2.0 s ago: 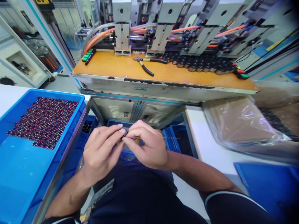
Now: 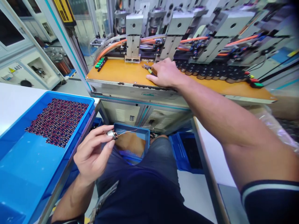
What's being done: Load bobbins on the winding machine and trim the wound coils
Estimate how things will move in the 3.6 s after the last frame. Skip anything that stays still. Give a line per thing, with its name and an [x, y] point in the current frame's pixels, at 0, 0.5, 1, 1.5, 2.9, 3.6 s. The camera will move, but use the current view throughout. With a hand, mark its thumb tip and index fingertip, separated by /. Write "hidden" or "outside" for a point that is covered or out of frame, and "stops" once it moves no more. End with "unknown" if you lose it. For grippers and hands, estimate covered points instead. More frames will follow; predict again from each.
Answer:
wound stator coil with copper lead: [112, 134] [112, 135] [116, 136] [117, 140] [120, 140] [120, 141]
cutting pliers with black and green handles: [151, 70] [159, 96] [144, 159] [139, 158] [147, 159] [142, 155]
left hand: [113, 141]/[113, 139] [112, 142]/[111, 139] [115, 143]/[116, 139] [116, 147]/[118, 143] [120, 150]/[106, 144] [120, 152]/[106, 142]
right hand: [146, 78]/[151, 74] [163, 108]/[156, 92] [149, 170]/[132, 146] [145, 168]/[129, 145] [158, 177]/[135, 147] [153, 174]/[132, 145]

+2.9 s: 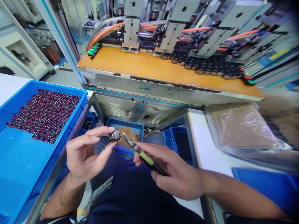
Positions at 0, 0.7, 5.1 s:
left hand: [115, 146]/[99, 141] [114, 148]/[99, 139] [257, 121]/[252, 117]

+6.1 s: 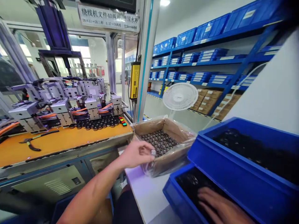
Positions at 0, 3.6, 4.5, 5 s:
steel stator core: [153, 152] [132, 208] outside outside
left hand: [155, 158]/[154, 151] outside/[134, 200] outside outside
right hand: [198, 198]/[194, 198] [199, 201]/[206, 200] outside outside

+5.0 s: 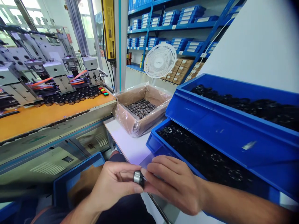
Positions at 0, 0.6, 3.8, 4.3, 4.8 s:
steel stator core: hidden hidden hidden [141, 113] [123, 154]
black plastic bobbin cap: [142, 179] [143, 173] hidden hidden hidden
left hand: [143, 190]/[142, 168] [144, 183]/[148, 171] unknown
right hand: [149, 188]/[144, 176] [153, 175]/[143, 172] unknown

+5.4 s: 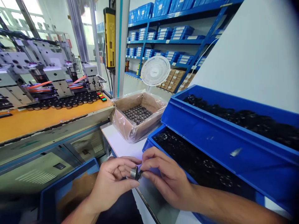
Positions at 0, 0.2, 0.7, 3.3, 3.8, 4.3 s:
steel stator core: [134, 173] [135, 174] [133, 176] [106, 168] [111, 165] [114, 165]
black plastic bobbin cap: [139, 173] [140, 174] [137, 177] [103, 169] [107, 166] [112, 165]
left hand: [142, 187]/[136, 168] [145, 191]/[138, 166] [145, 196]/[137, 170] [107, 173]/[109, 166] [119, 176]/[114, 160] [122, 175]/[118, 157]
right hand: [146, 172]/[141, 171] [146, 172]/[140, 171] [143, 181]/[136, 171] unknown

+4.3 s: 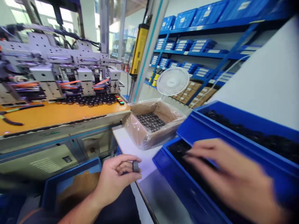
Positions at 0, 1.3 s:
steel stator core: [135, 166] [159, 188]
left hand: [143, 178]/[139, 160] [167, 203]/[164, 178]

